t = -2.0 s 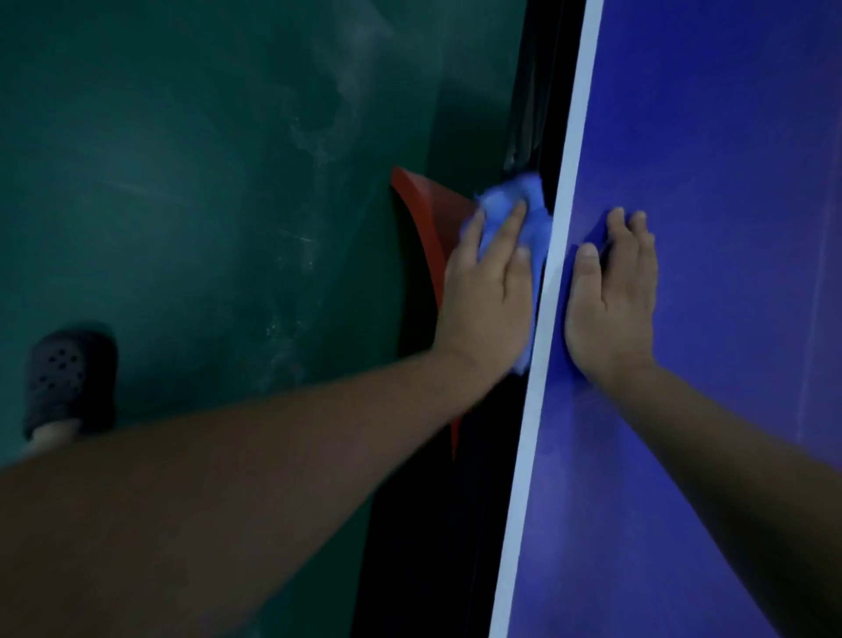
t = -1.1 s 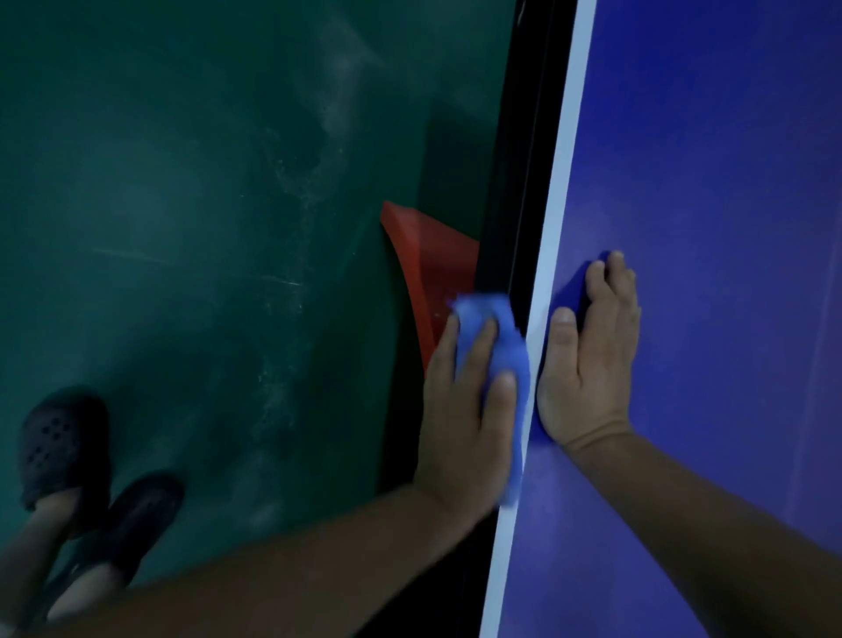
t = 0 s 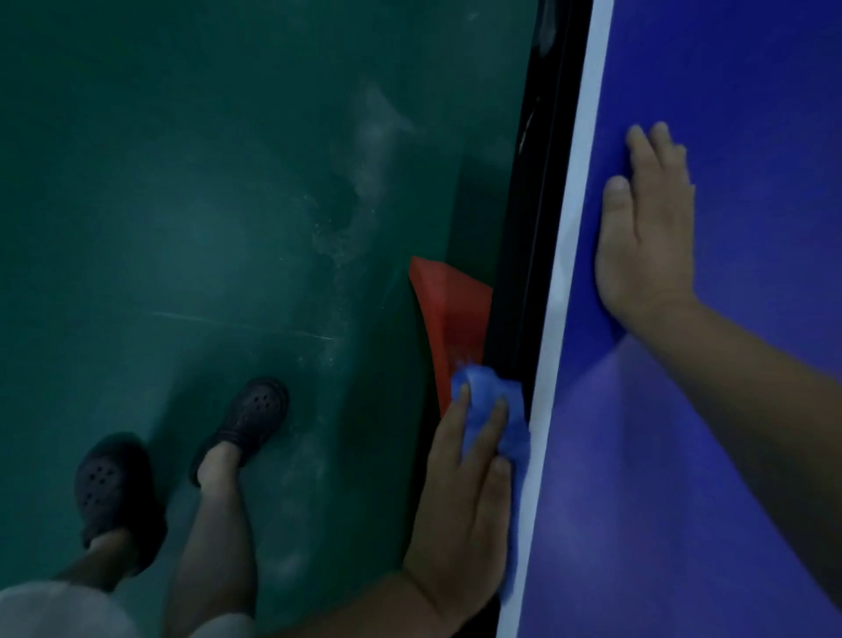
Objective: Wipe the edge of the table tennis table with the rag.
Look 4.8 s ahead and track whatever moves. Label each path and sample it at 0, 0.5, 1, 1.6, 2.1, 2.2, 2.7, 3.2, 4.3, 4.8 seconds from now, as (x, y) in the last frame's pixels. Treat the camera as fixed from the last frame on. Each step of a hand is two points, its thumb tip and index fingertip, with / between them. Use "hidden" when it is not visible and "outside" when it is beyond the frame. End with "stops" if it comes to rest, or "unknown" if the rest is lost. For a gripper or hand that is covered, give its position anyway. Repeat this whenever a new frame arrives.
blue rag: (495, 428) (511, 328) (518, 278) (519, 274) (545, 141) (538, 194) outside outside (551, 45) outside
left hand: (511, 467)/(507, 403) (524, 358)/(522, 295) (526, 302)/(519, 241) (520, 286)/(509, 231) (561, 145)/(546, 102) (563, 205)/(549, 154) outside outside (559, 53)/(561, 6) outside
right hand: (628, 177)/(642, 128) (626, 184)/(642, 132) (625, 183)/(642, 133) (625, 184)/(642, 133) (626, 113)/(639, 94) (653, 12)/outside outside outside outside outside

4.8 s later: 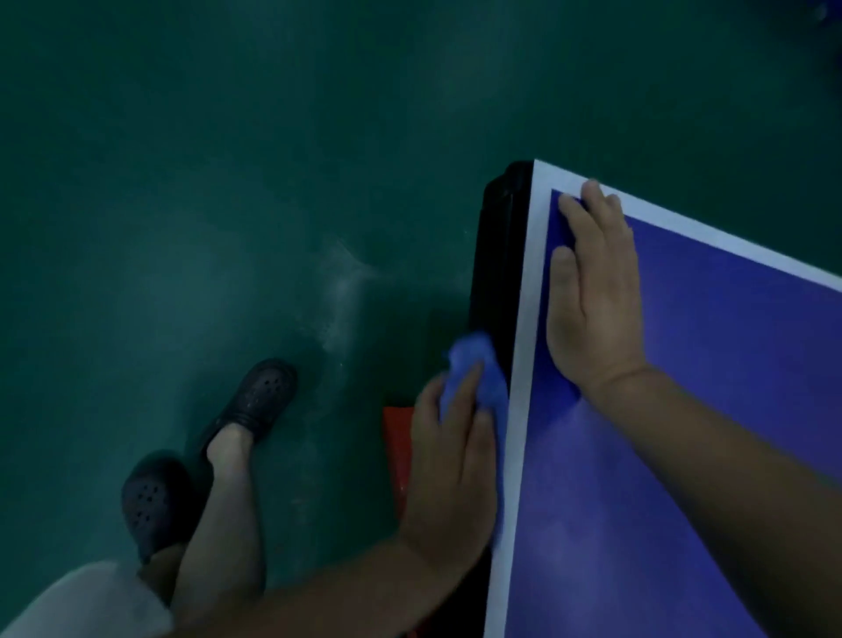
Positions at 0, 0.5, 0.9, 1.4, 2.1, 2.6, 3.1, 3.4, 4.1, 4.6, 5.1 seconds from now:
blue rag: (476, 392) (495, 226) (443, 219) (486, 210) (513, 140) (501, 176) (536, 78) (610, 176) (673, 227) (676, 223) (643, 218)
left hand: (487, 406)/(489, 360) (504, 228)/(508, 177) (434, 193)/(437, 187) (502, 240)/(511, 186) (500, 148)/(488, 119) (498, 188)/(519, 152) (543, 67)/(578, 44) (621, 178)/(645, 186) (686, 223)/(688, 227) (689, 222)/(684, 222) (659, 208)/(651, 235)
right hand: (570, 249)/(572, 202) (564, 254)/(571, 202) (563, 251)/(570, 202) (561, 253)/(569, 203) (557, 254)/(568, 201) (556, 250)/(563, 202) (662, 219)/(683, 251) (657, 229)/(673, 259) (649, 242)/(675, 260) (651, 240)/(675, 261) (647, 241)/(666, 267)

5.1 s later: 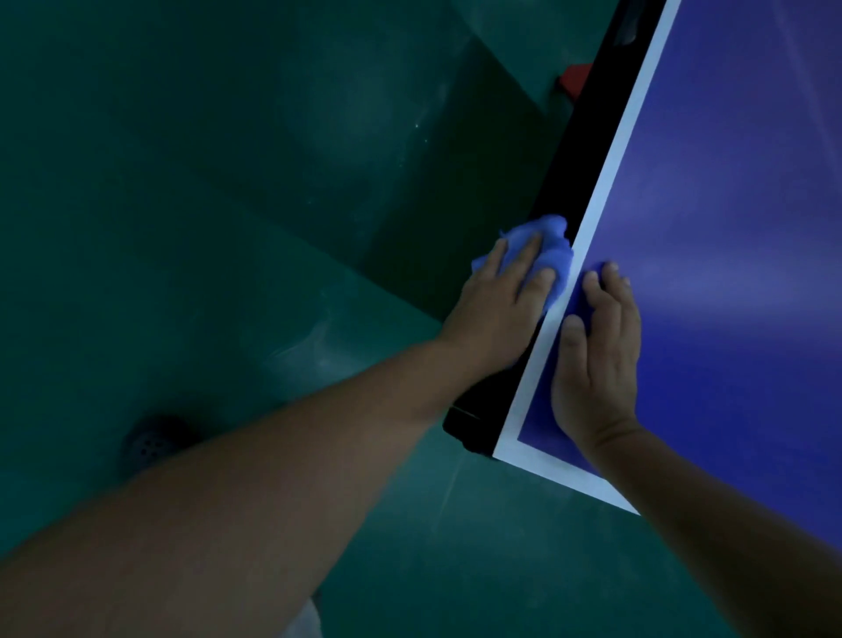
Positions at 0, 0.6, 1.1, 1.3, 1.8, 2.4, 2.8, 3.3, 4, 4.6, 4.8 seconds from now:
blue rag: (533, 260) (552, 209) (551, 215) (575, 171) (575, 156) (595, 129) (565, 191) (594, 122) (602, 98) outside (628, 42)
left hand: (549, 268)/(544, 246) (549, 218)/(553, 229) (566, 217)/(573, 190) (578, 176)/(580, 163) (578, 156)/(581, 142) (603, 122)/(592, 110) (580, 208)/(579, 174) (621, 134)/(597, 109) (637, 112)/(613, 74) outside (656, 74)/(651, 20)
right hand: (577, 320)/(590, 278) (627, 209)/(645, 179) (624, 210)/(642, 183) (620, 211)/(641, 182) (620, 212)/(641, 180) (668, 103)/(656, 105) (667, 91)/(671, 76) (667, 91)/(674, 77) (665, 96)/(676, 72) outside outside

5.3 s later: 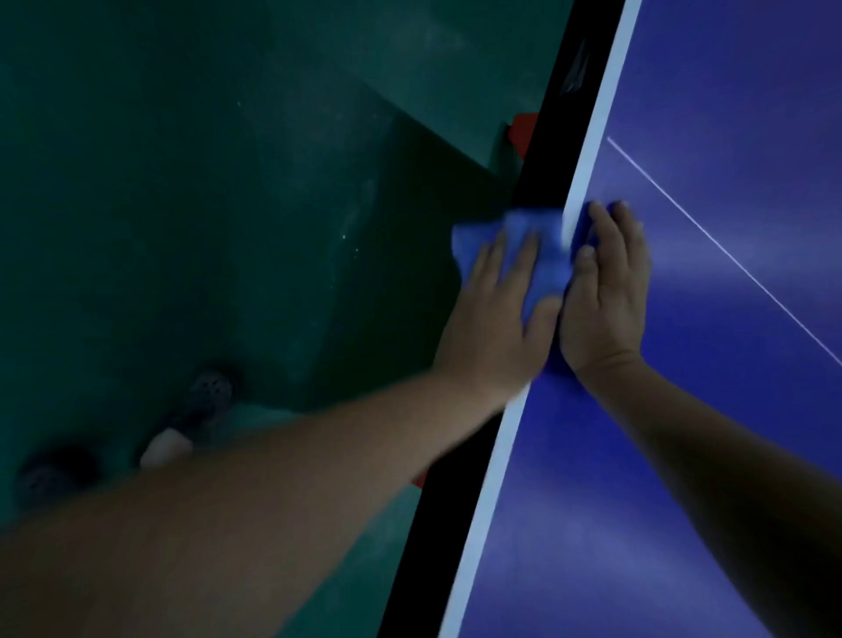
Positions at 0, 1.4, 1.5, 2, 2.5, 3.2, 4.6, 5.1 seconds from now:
blue rag: (516, 266) (522, 257) (521, 255) (579, 66) outside outside outside outside
left hand: (554, 291)/(527, 232) (560, 286)/(535, 224) (562, 287)/(539, 227) (614, 78)/(582, 44) outside outside outside outside
right hand: (594, 250)/(601, 209) (643, 138)/(628, 134) (668, 61)/(660, 54) (666, 55)/(672, 32) (664, 59)/(674, 34) (662, 60)/(674, 33) outside outside

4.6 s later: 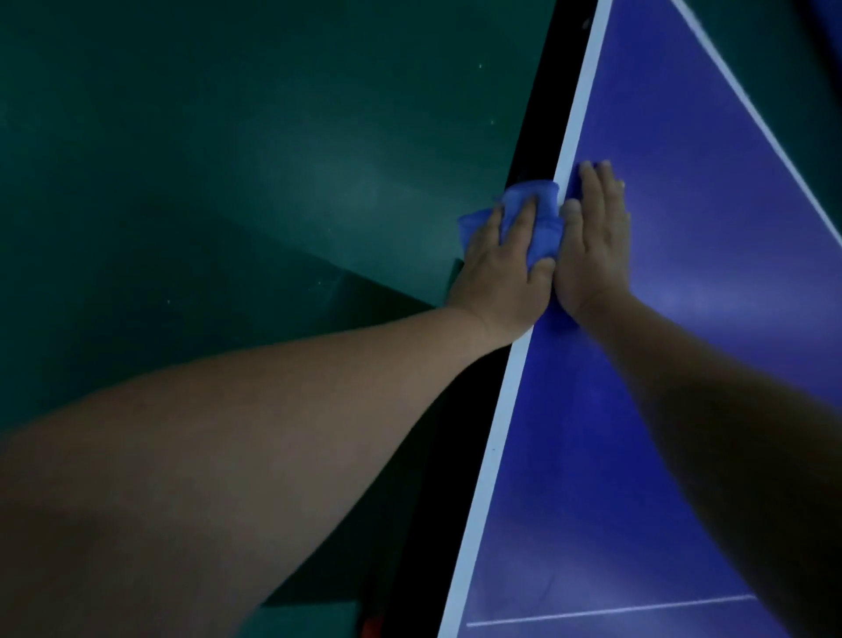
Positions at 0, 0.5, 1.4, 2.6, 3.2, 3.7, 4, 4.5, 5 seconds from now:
blue rag: (517, 226) (528, 192) (520, 236) (584, 5) outside outside (567, 85) (576, 48) outside
left hand: (548, 251)/(528, 192) (551, 208)/(533, 160) (546, 264)/(535, 205) (606, 14)/outside (604, 16)/outside (606, 11)/outside (586, 120)/(585, 52) (596, 77)/(588, 28) outside
right hand: (580, 206)/(590, 170) (581, 210)/(586, 176) (585, 209)/(587, 174) (612, 86)/(615, 68) (612, 89)/(616, 67) (610, 90)/(617, 66) (610, 92)/(616, 67) (612, 94)/(616, 67) outside

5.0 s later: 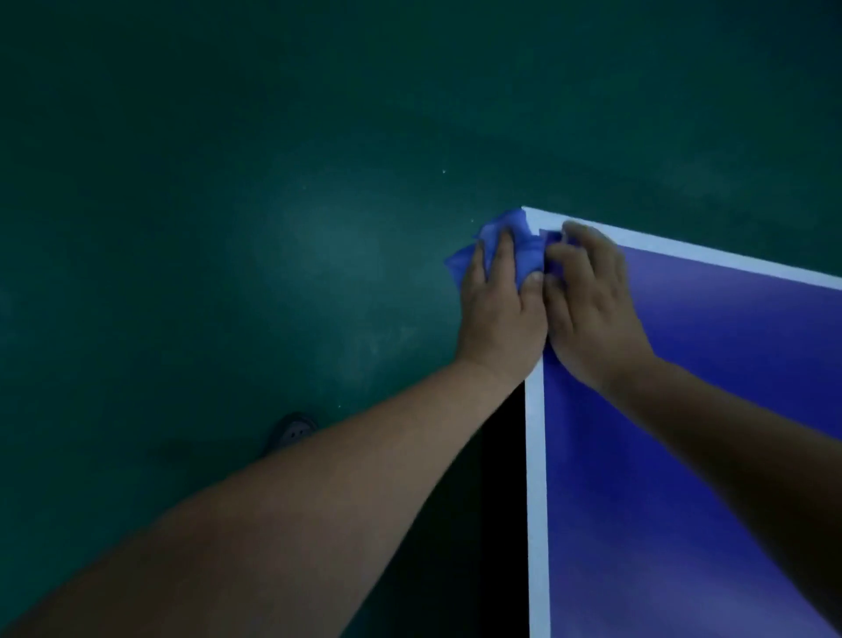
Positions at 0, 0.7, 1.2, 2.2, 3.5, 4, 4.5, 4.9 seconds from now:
blue rag: (500, 253) (438, 299) (449, 252) (505, 231) (515, 185) (600, 243) (580, 209) (599, 206)
left hand: (531, 267)/(498, 228) (444, 282)/(451, 298) (443, 248)/(444, 234) (499, 232)/(501, 214) (532, 154)/(533, 172) (606, 233)/(614, 246) (591, 208)/(607, 221) (608, 221)/(637, 213)
right hand: (555, 275)/(547, 257) (559, 259)/(557, 235) (557, 261)/(557, 233) (556, 261)/(556, 234) (649, 258)/(681, 289) (645, 264)/(673, 296) (640, 271)/(670, 298) (646, 275)/(665, 302)

